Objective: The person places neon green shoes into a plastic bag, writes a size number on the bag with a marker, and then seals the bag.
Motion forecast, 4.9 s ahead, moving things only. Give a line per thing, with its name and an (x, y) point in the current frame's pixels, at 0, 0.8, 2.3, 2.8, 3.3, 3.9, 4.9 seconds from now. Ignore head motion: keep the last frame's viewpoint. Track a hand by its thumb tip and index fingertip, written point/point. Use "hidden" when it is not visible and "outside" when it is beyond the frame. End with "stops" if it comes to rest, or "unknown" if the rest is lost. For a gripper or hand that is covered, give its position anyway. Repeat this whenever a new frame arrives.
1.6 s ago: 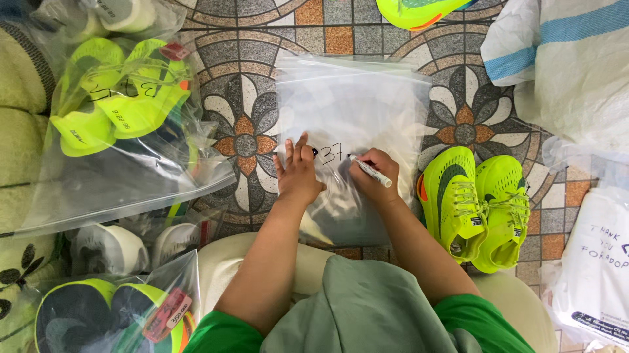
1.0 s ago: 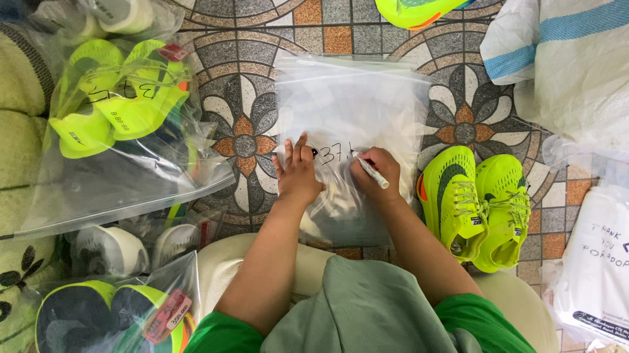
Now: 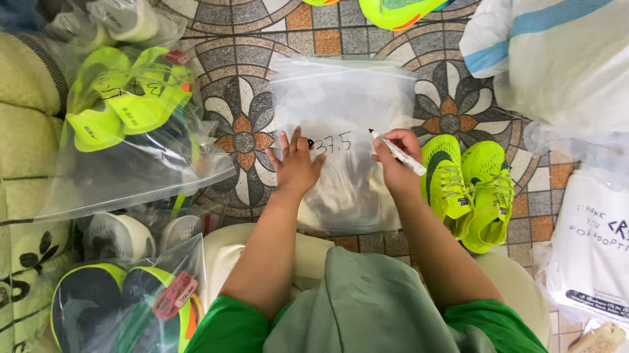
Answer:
white marker with black cap: (398, 152) (411, 226) (348, 228) (423, 146) (433, 97) (442, 117) (442, 117)
left hand: (324, 164)/(309, 148) (368, 236)/(374, 224) (343, 222)/(342, 215) (335, 214)/(321, 193) (343, 223)/(323, 195) (344, 223)/(323, 194) (347, 203)/(338, 196)
right hand: (377, 146)/(387, 142) (406, 257)/(400, 259) (342, 233)/(350, 235) (408, 148)/(412, 145) (441, 116)/(447, 120) (374, 93)/(389, 84) (370, 204)/(368, 203)

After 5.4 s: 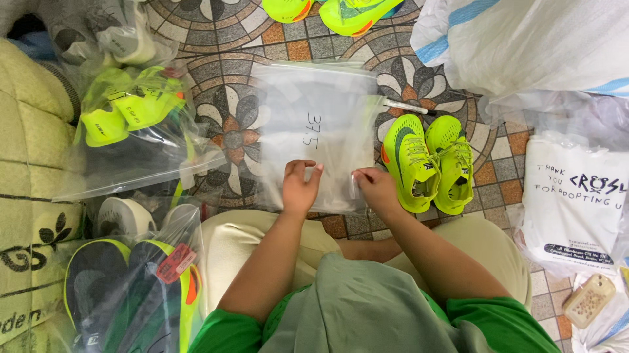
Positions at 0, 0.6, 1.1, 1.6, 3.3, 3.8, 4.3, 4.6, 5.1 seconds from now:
clear zip bag marked 37.5: (316, 139) (315, 149) (311, 149) (311, 150) (331, 148) (329, 142) (327, 151) stops
left hand: (322, 167)/(316, 168) (331, 177)/(328, 176) (343, 189)/(336, 186) (338, 182)/(336, 188) (356, 205)/(350, 211) (338, 187)/(344, 190) (335, 182)/(340, 181) (329, 182)/(340, 168) (324, 181)/(333, 163)
right hand: (354, 175)/(355, 174) (330, 199)/(333, 199) (332, 184)/(339, 178) (338, 181)/(338, 180) (391, 161)/(388, 142) (327, 210)/(344, 186) (413, 209)/(424, 193) (409, 213)/(418, 195) (407, 201)/(431, 193)

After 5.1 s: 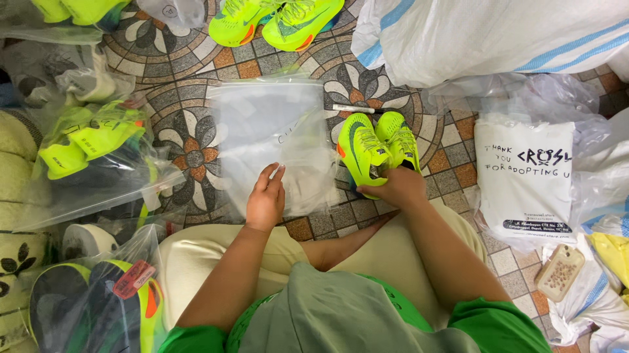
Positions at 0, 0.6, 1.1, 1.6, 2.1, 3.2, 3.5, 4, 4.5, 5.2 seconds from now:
clear zip bag marked 37.5: (278, 154) (271, 150) (272, 151) (272, 149) (264, 153) (254, 166) (258, 161) (268, 149) (272, 150) (292, 138)
pair of neon green shoes: (378, 154) (364, 199) (338, 201) (331, 191) (325, 182) (315, 198) (321, 192) (324, 181) (317, 184) (329, 168)
left hand: (279, 185)/(284, 167) (278, 192)/(282, 164) (285, 195)/(283, 164) (290, 205)/(303, 180) (302, 187)/(300, 183) (276, 171)/(277, 139) (297, 182)/(310, 159) (317, 178)/(326, 159) (321, 177)/(340, 163) (298, 182)/(297, 170)
right hand: (356, 193)/(383, 184) (399, 243)/(422, 234) (365, 241)/(391, 228) (341, 240)/(364, 231) (335, 235)/(354, 225) (337, 248)/(342, 235) (336, 246)/(343, 231) (331, 235)/(343, 223) (331, 240)/(340, 227) (332, 221)/(353, 217)

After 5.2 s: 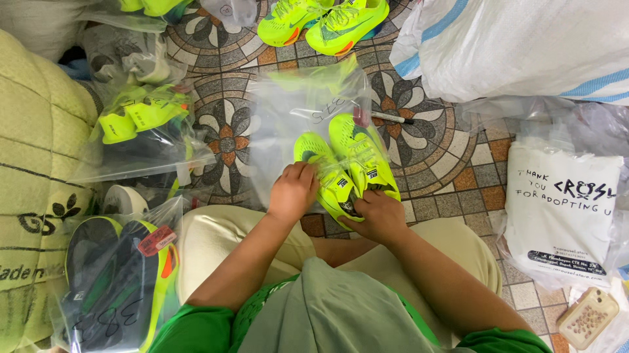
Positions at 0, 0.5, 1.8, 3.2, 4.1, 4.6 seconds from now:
clear zip bag marked 37.5: (316, 135) (321, 142) (325, 140) (307, 162) (311, 145) (315, 157)
pair of neon green shoes: (347, 169) (347, 166) (346, 158) (312, 162) (317, 136) (323, 133)
left hand: (316, 178)/(316, 167) (296, 180)/(289, 175) (375, 190)/(372, 166) (370, 219)/(368, 223) (362, 217)/(359, 219) (319, 187)/(303, 171)
right hand: (343, 220)/(364, 220) (342, 217)/(366, 221) (347, 211)/(361, 211) (347, 193)/(355, 198) (295, 180)/(328, 162) (369, 262)/(369, 261)

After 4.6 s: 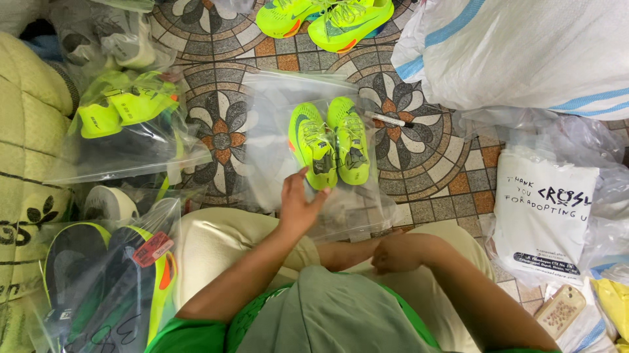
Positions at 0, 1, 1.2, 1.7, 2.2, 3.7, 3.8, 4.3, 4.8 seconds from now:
clear zip bag marked 37.5: (324, 162) (328, 155) (326, 153) (327, 154) (325, 151) (319, 153) (319, 153) stops
left hand: (329, 193)/(311, 175) (304, 188)/(274, 182) (293, 204)/(276, 187) (295, 206)/(268, 186) (285, 187)/(270, 186) (348, 220)/(342, 224) (348, 220)/(342, 224) (356, 227)/(349, 230) (355, 225)/(350, 227)
right hand: (375, 268)/(373, 266) (367, 207)/(372, 199) (374, 215)/(375, 213) (381, 217)/(382, 214) (371, 206)/(375, 205) (352, 231)/(357, 231) stops

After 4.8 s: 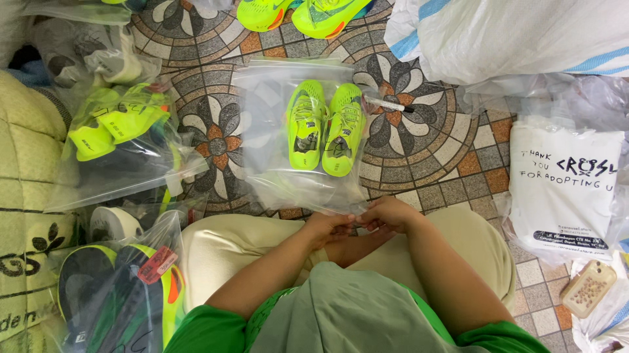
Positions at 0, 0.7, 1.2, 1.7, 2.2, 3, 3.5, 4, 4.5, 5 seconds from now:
left hand: (361, 218)/(356, 220) (353, 208)/(348, 213) (351, 206)/(347, 213) (355, 208)/(351, 213) (350, 203)/(346, 207) (333, 199)/(329, 207) (312, 193)/(323, 204) (315, 191)/(321, 207) (317, 194)/(315, 207) (296, 188)/(295, 201)
right hand: (356, 226)/(361, 223) (359, 220)/(364, 219) (356, 213)/(359, 214) (352, 216)/(355, 216) (354, 210)/(357, 209) (358, 210)/(360, 208) (361, 207)/(370, 205) stops

